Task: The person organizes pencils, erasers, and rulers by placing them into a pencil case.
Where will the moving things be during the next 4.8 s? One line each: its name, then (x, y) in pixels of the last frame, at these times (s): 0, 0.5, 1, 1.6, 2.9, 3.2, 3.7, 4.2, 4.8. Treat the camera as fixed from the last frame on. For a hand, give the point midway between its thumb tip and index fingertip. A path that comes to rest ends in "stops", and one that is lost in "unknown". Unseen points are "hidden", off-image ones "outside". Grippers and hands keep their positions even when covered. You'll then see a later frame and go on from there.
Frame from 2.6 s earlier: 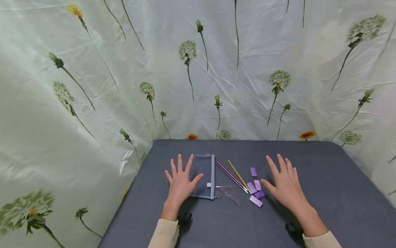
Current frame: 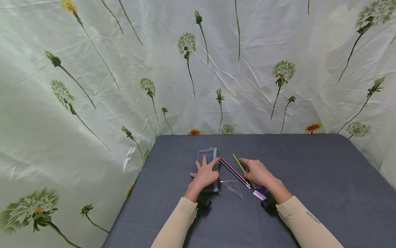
gray mesh pencil case: (209, 169) (208, 169) (211, 167) (218, 165) (214, 162) stops
yellow pencil: (244, 170) (244, 169) (242, 166) (234, 164) (234, 161) (232, 160) (230, 156) (223, 154) (216, 153)
left hand: (215, 166) (214, 162) (214, 158) (218, 154) (208, 154) stops
right hand: (241, 168) (243, 169) (241, 166) (233, 164) (233, 162) (231, 160) (229, 156) (222, 154) (214, 152)

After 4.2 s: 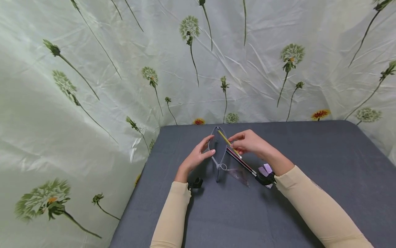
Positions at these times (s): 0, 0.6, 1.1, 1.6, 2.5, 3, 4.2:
yellow pencil: (230, 144) (221, 143) (220, 144) (218, 147) (213, 150) (212, 152) (214, 153)
right hand: (228, 144) (220, 142) (217, 144) (215, 146) (214, 143) (220, 139) (239, 156)

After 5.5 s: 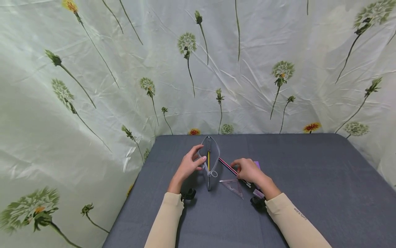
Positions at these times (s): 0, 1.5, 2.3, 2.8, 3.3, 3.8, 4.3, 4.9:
red pencil: (234, 170) (237, 170) (235, 162) (229, 155) (220, 154) (219, 152) stops
right hand: (234, 173) (236, 169) (233, 163) (226, 159) (217, 156) (215, 154) stops

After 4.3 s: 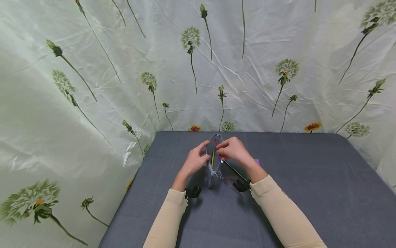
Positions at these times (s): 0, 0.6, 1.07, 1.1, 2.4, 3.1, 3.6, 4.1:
red pencil: (219, 149) (219, 150) (217, 152) (217, 152) (213, 157) stops
right hand: (215, 152) (214, 152) (213, 153) (213, 153) (218, 148) (231, 158) (233, 170) (234, 176)

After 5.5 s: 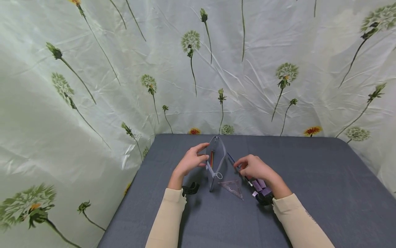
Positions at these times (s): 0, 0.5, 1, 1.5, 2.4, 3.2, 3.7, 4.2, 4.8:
dark blue pencil: (240, 169) (241, 164) (239, 159) (231, 153) (219, 153) (214, 154) (215, 156) (215, 161) (213, 162)
right hand: (237, 171) (238, 164) (237, 160) (229, 155) (216, 153) (210, 155) (211, 158) (212, 159) (212, 154)

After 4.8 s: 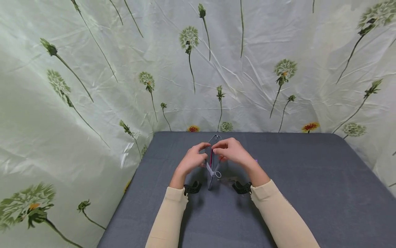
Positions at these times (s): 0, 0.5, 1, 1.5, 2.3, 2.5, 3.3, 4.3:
right hand: (211, 151) (221, 151) (226, 166) (225, 177) (226, 185) (227, 186) (228, 184) (231, 176)

